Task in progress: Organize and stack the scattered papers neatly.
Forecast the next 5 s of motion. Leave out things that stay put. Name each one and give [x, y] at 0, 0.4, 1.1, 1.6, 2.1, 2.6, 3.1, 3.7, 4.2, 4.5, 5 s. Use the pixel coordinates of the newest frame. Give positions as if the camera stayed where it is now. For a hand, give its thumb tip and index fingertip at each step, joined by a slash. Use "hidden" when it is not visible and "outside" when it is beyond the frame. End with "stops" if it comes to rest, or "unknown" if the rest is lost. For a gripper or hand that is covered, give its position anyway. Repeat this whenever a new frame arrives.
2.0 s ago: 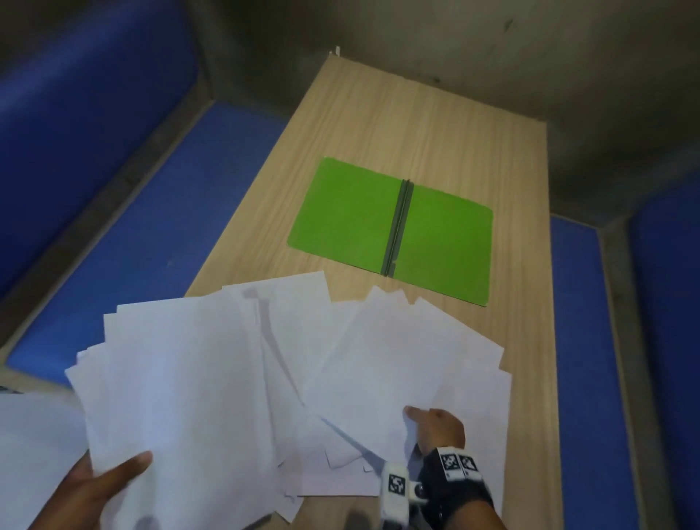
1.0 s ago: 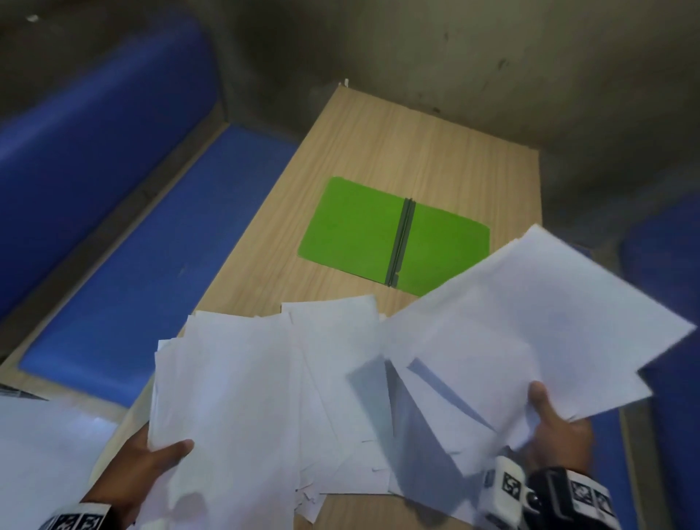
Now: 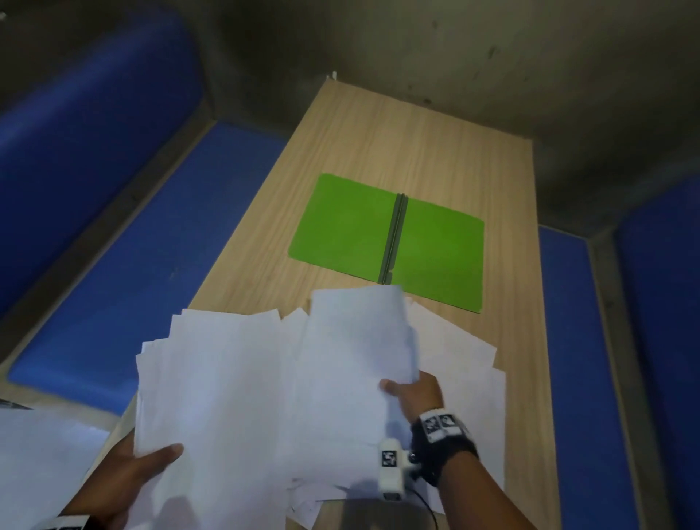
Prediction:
stack of white papers: [213, 421] [187, 407] [222, 421] [229, 419] [232, 417] [223, 400] [298, 435] [308, 432] [308, 425] [335, 400] [387, 367]
loose white paper sheets: [355, 377] [478, 420] [444, 412] [421, 390] [429, 394] [546, 393] [351, 419] hidden hidden hidden hidden
left hand: [182, 444]/[175, 413] [156, 438]/[158, 412] [194, 444]/[183, 406] [196, 438]/[185, 407] [196, 433]/[187, 403] [193, 426]/[198, 399] [262, 456]/[262, 422] [286, 437]/[274, 420] [276, 452]/[267, 424] [294, 433]/[287, 395] [358, 383]/[342, 353]
right hand: [384, 387]/[394, 382] [496, 443]/[510, 460] [470, 453]/[486, 448] [431, 401]/[468, 407] [451, 410]/[461, 398] [577, 436]/[580, 426] [378, 434]/[388, 422] [364, 421]/[371, 416] [339, 416]/[358, 407] [372, 417]/[390, 393] [406, 410]/[423, 382]

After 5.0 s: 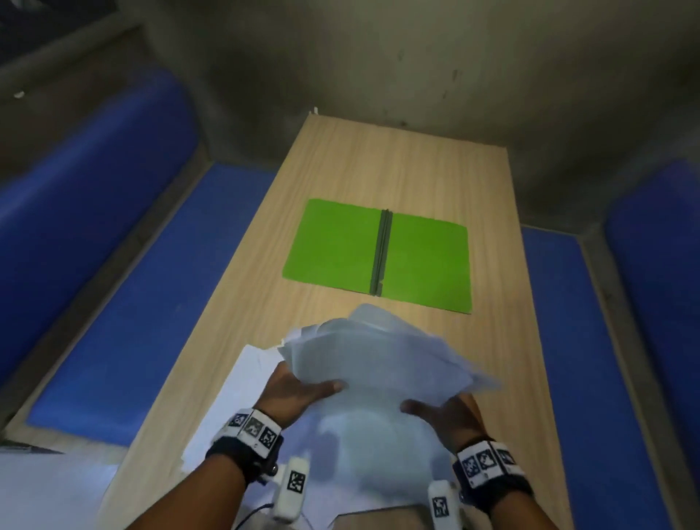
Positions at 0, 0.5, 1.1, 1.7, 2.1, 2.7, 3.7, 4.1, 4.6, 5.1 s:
stack of white papers: [375, 366] [385, 364] [387, 365] [397, 368] [400, 373] [398, 376] [386, 355] [321, 349] [158, 412] [164, 428]
loose white paper sheets: [328, 448] [328, 448] [328, 448] [328, 448] [328, 448] [328, 448] [328, 448] [328, 448] [335, 421] [335, 429]
left hand: [347, 381]/[332, 358] [352, 382]/[341, 347] [361, 370]/[341, 363] [363, 361]/[344, 338] [361, 303]/[342, 320] [347, 323]/[341, 326] [361, 375]/[348, 354] [292, 386]/[282, 390] [159, 449]/[143, 450] [158, 467]/[143, 470]
right hand: [397, 406]/[413, 379] [413, 393]/[434, 363] [408, 383]/[429, 368] [417, 376]/[441, 356] [471, 357]/[455, 369] [471, 348]/[460, 349] [408, 376]/[422, 356] [353, 352]/[367, 332] [351, 424]/[364, 408] [392, 422]/[383, 382]

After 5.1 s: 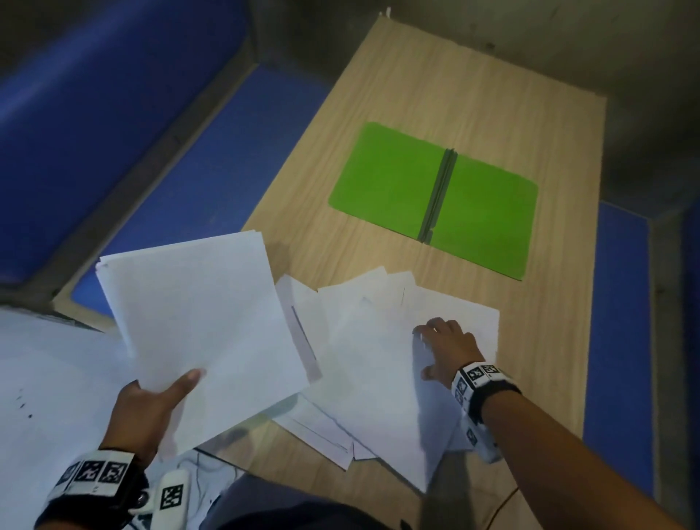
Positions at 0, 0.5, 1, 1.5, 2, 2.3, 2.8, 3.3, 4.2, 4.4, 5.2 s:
stack of white papers: [205, 333] [226, 334] [220, 329] [235, 329] [199, 336] [188, 347] [186, 351] [123, 360] [151, 365] [152, 366] [102, 324]
loose white paper sheets: [383, 372] [392, 381] [399, 366] [405, 364] [409, 354] [350, 364] [332, 365] [315, 366] [305, 363] [299, 379] [345, 385]
left hand: [198, 369]/[183, 367] [216, 368]/[202, 373] [212, 361]/[197, 368] [226, 362]/[212, 367] [190, 369]/[176, 380] [178, 378]/[166, 385] [179, 379]/[166, 386] [121, 391]/[109, 401] [145, 397]/[134, 403] [147, 396]/[135, 406] [110, 359]/[95, 369]
right hand: [422, 371]/[418, 331] [425, 370]/[423, 342] [461, 364]/[449, 350] [449, 382]/[492, 387] [462, 356]/[474, 349] [394, 349]/[422, 339] [383, 355]/[398, 339] [380, 346]/[379, 339] [376, 322]/[374, 323] [349, 342]/[353, 326] [395, 379]/[398, 365]

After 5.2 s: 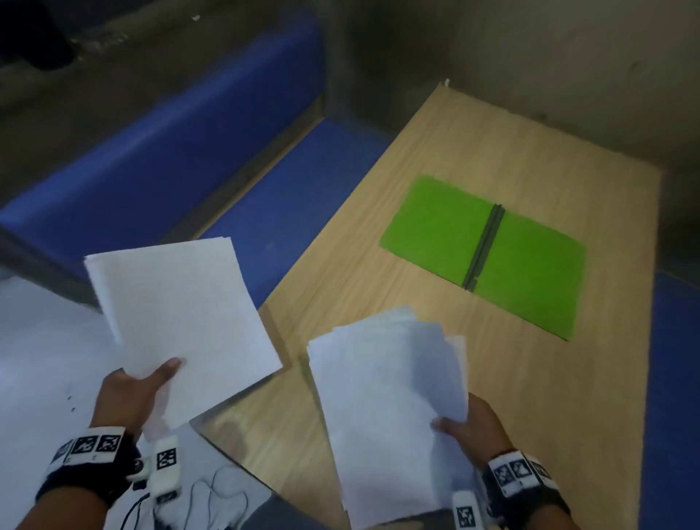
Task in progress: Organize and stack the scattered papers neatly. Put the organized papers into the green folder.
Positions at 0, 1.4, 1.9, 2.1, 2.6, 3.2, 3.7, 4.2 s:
stack of white papers: [183, 326] [489, 373] [503, 400] [521, 418] [507, 421] [491, 404] [484, 365] [529, 386]
left hand: [184, 357]/[169, 365] [480, 389]/[450, 355] [483, 388]/[459, 341] [488, 330]/[454, 354] [477, 349]/[457, 344] [462, 406]/[451, 375] [466, 334]/[461, 316] [451, 283]/[449, 262]
right hand: [434, 420]/[438, 406] [494, 399]/[526, 378] [548, 431]/[584, 409] [631, 422]/[605, 419] [587, 420]/[582, 415] [523, 421]/[534, 405] [529, 420]/[535, 402] [561, 446]/[574, 438]

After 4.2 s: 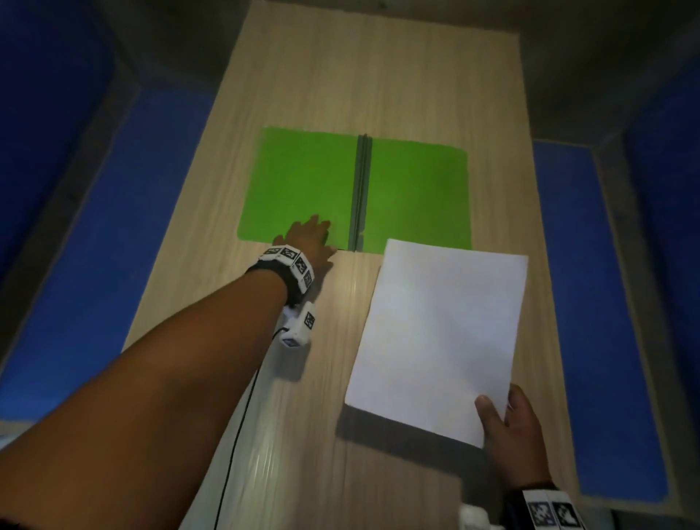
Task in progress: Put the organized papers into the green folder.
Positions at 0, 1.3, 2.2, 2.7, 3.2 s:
green folder: [359, 192] [332, 405] [410, 422] [309, 415] [207, 428]
stack of white papers: [440, 339] [400, 406] hidden hidden hidden
left hand: [333, 254]/[327, 227] [239, 450]/[180, 416] [365, 480]/[372, 422] [276, 454]/[273, 398] [174, 474]/[160, 411]
right hand: [481, 395]/[493, 376] [447, 453]/[467, 433] [496, 420]/[472, 431] [360, 447]/[373, 452] [269, 448]/[264, 445]

